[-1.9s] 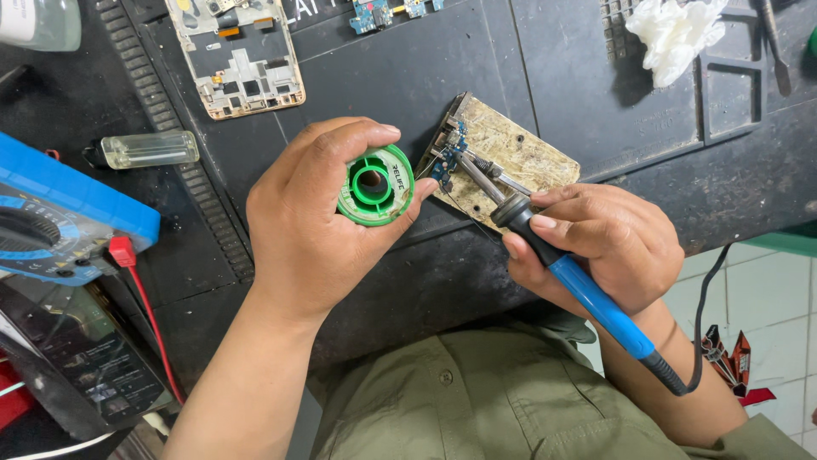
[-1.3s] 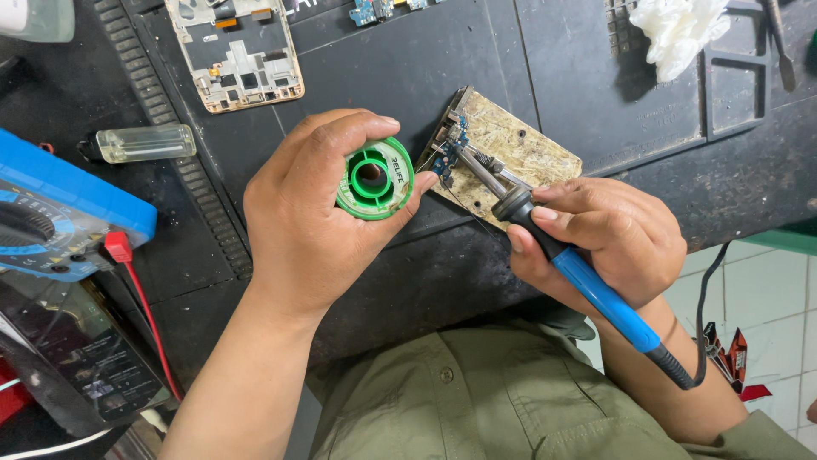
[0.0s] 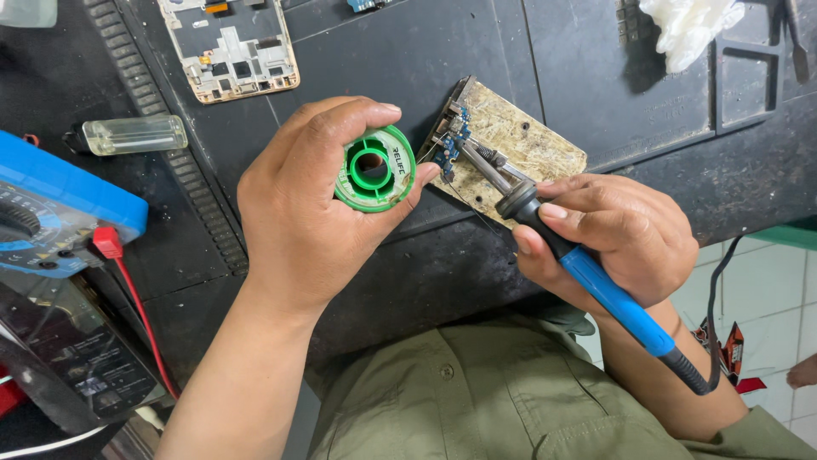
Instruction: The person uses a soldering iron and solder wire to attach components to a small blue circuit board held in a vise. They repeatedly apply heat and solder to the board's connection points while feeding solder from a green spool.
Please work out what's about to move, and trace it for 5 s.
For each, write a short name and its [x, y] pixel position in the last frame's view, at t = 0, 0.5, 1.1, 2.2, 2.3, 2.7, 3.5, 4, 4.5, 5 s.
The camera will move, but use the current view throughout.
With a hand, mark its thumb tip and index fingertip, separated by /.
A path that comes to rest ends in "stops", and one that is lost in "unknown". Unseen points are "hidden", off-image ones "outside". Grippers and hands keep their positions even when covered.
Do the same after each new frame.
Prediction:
green solder wire spool: [374, 169] [374, 168] [375, 167] [337, 147] [336, 146] [346, 147] stops
blue-handled soldering iron: [571, 254] [567, 254] [567, 255] [573, 252] [573, 252] [571, 253] [574, 249] [597, 236] stops
left hand: [433, 161]/[390, 117] [433, 161]/[390, 117] [435, 161]/[392, 115] [382, 132]/[340, 86] [384, 133]/[336, 82] [364, 170]/[397, 114] [417, 160]/[376, 171] [423, 161]/[398, 177] stops
right hand: [520, 230]/[555, 218] [517, 228]/[549, 220] [520, 229]/[552, 219] [528, 218]/[560, 214] [527, 218]/[560, 213] [527, 221]/[560, 212] [528, 216]/[562, 212] [550, 199]/[570, 192] [552, 203]/[573, 185] [546, 200]/[561, 188]

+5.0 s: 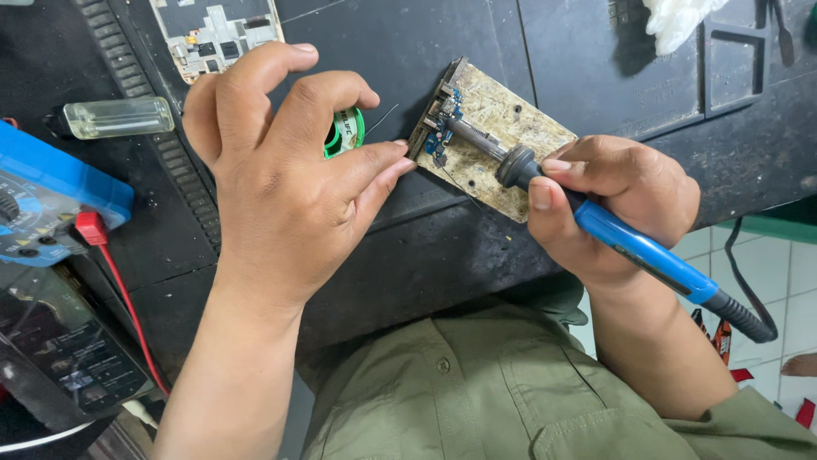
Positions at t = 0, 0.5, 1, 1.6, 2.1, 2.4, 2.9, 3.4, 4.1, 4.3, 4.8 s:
right hand: [542, 181]/[556, 171] [542, 183]/[562, 178] [537, 185]/[559, 177] [536, 185]/[559, 181] [537, 187]/[555, 184] [538, 187]/[562, 184] [545, 183]/[550, 187] [547, 189]/[575, 178] [543, 190]/[576, 180] [546, 191]/[577, 181] [541, 187]/[561, 185]

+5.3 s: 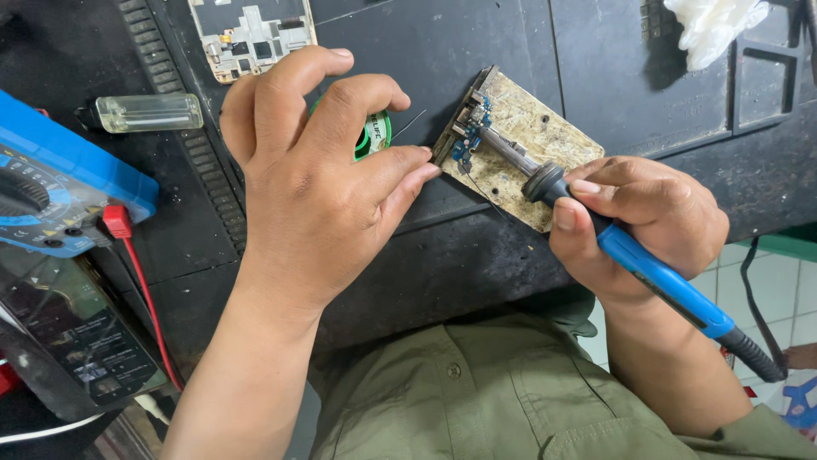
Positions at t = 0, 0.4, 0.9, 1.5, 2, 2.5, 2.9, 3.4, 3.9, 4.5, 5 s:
green solder wire spool: [369, 132] [369, 132] [369, 132] [369, 132] [426, 135] [417, 129] [440, 111] [443, 121] [444, 121] [425, 123] [389, 119]
blue-handled soldering iron: [608, 236] [607, 236] [685, 240] [721, 256] [668, 250] [665, 240] [661, 240] [623, 258] [610, 259] [613, 254] [646, 224]
metal vise with small blue circuit board: [517, 148] [517, 148] [520, 151] [492, 189] stops
left hand: [439, 157]/[416, 168] [452, 162]/[423, 161] [444, 149]/[432, 166] [373, 157]/[358, 64] [449, 183]/[405, 74] [439, 180]/[377, 34] [460, 161]/[397, 10] [463, 166]/[413, 30] [465, 166]/[418, 31] [449, 170]/[384, 28] [423, 158]/[335, 18]
right hand: [567, 201]/[595, 190] [565, 199]/[582, 190] [656, 218]/[684, 193] [696, 239]/[688, 202] [615, 222]/[647, 207] [618, 209]/[639, 196] [608, 213]/[630, 197] [568, 236]/[599, 213] [554, 237]/[586, 216] [558, 232]/[588, 215] [593, 202]/[613, 194]

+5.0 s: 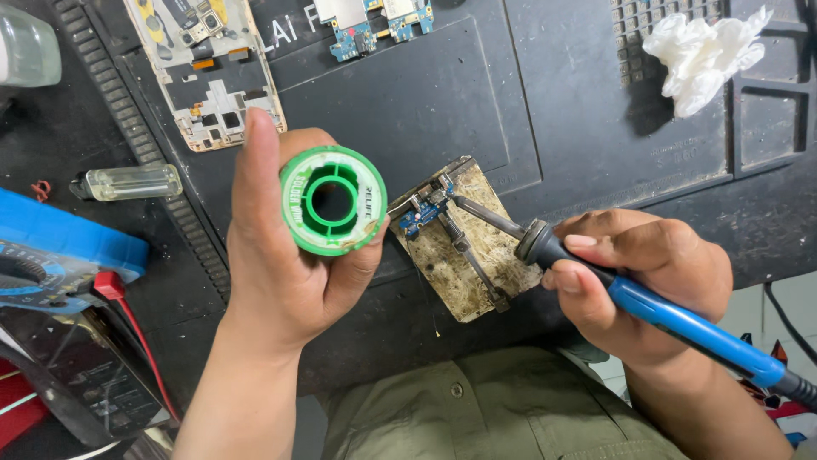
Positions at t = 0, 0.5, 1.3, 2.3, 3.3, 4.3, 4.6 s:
green solder wire spool: [333, 201] [383, 194] [397, 189] [397, 189] [344, 185] [332, 172] [331, 176]
blue-handled soldering iron: [619, 289] [612, 293] [608, 297] [587, 321] [590, 317] [604, 303] [626, 274]
left hand: [376, 229]/[259, 122] [412, 232]/[340, 118] [427, 224]/[357, 118] [430, 219]/[356, 116] [385, 220]/[326, 126] [369, 183]/[328, 136] [409, 248]/[369, 233]
right hand: [563, 263]/[587, 252] [554, 262]/[583, 258] [550, 271]/[580, 260] [529, 295]/[554, 273] [534, 290]/[556, 271] [552, 279]/[572, 254] [574, 247]/[593, 227]

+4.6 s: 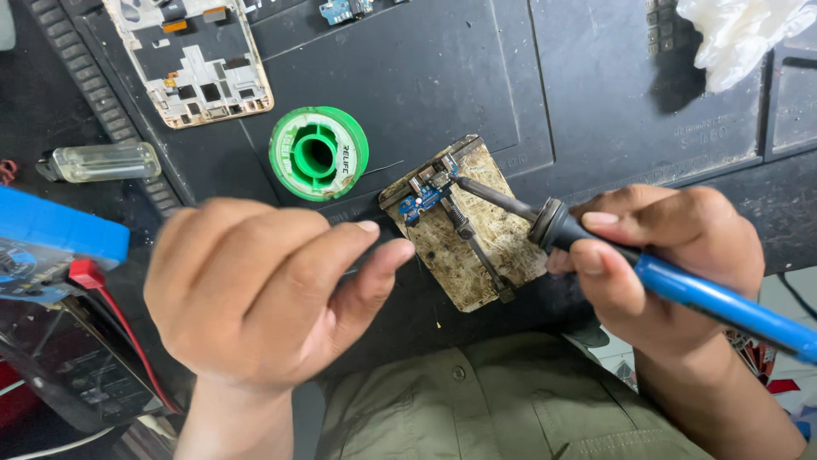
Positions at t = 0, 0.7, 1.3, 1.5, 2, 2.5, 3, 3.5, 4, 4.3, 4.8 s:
blue-handled soldering iron: [641, 267] [649, 249] [619, 344] [604, 340] [574, 335] [572, 335] [576, 338] [581, 337] [585, 336] stops
left hand: [406, 241]/[362, 223] [511, 347]/[419, 279] [449, 316]/[432, 327] [457, 322]/[432, 291] [466, 315]/[412, 277] [466, 313]/[408, 278] stops
right hand: [584, 237]/[605, 215] [600, 221]/[616, 213] [562, 294]/[594, 270] [543, 305]/[582, 281] [523, 311]/[554, 285] [518, 309]/[554, 284] [521, 311]/[558, 286] [523, 311]/[558, 287] [527, 308]/[564, 284] stops

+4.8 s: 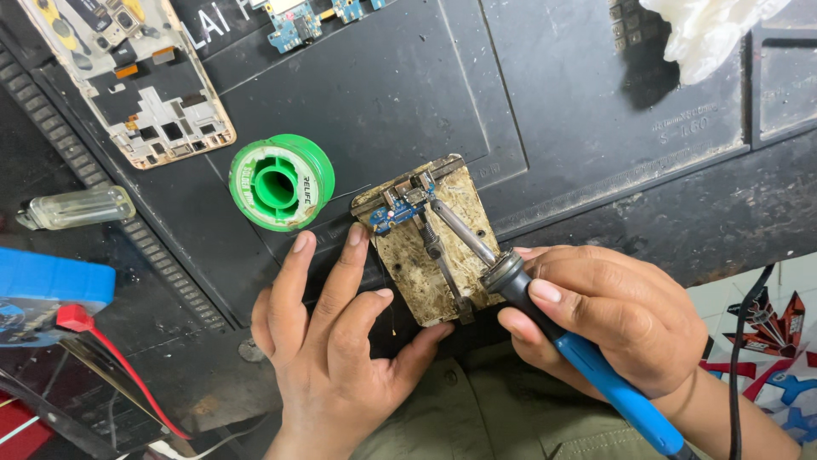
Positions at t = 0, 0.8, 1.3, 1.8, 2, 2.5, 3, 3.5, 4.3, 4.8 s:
green solder wire spool: [281, 183] [281, 183] [281, 183] [281, 183] [281, 183] [281, 183] [281, 183] [281, 183] [280, 175] [314, 196]
blue-handled soldering iron: [566, 341] [569, 339] [572, 338] [573, 337] [574, 337] [575, 337] [570, 336] [574, 337] [612, 333] [637, 324]
left hand: [444, 327]/[380, 299] [443, 328]/[379, 300] [443, 328]/[378, 300] [445, 326]/[378, 301] [445, 327]/[378, 302] [445, 329]/[378, 300] [445, 329]/[377, 300] [444, 329]/[377, 301] [328, 203]/[240, 124] [339, 231]/[278, 127]
right hand: [509, 319]/[540, 292] [515, 318]/[542, 285] [518, 313]/[546, 279] [518, 318]/[550, 284] [518, 317]/[549, 285] [520, 315]/[555, 283] [516, 315]/[546, 282] [518, 315]/[551, 283] [560, 293]/[592, 277] [577, 276]/[607, 256]

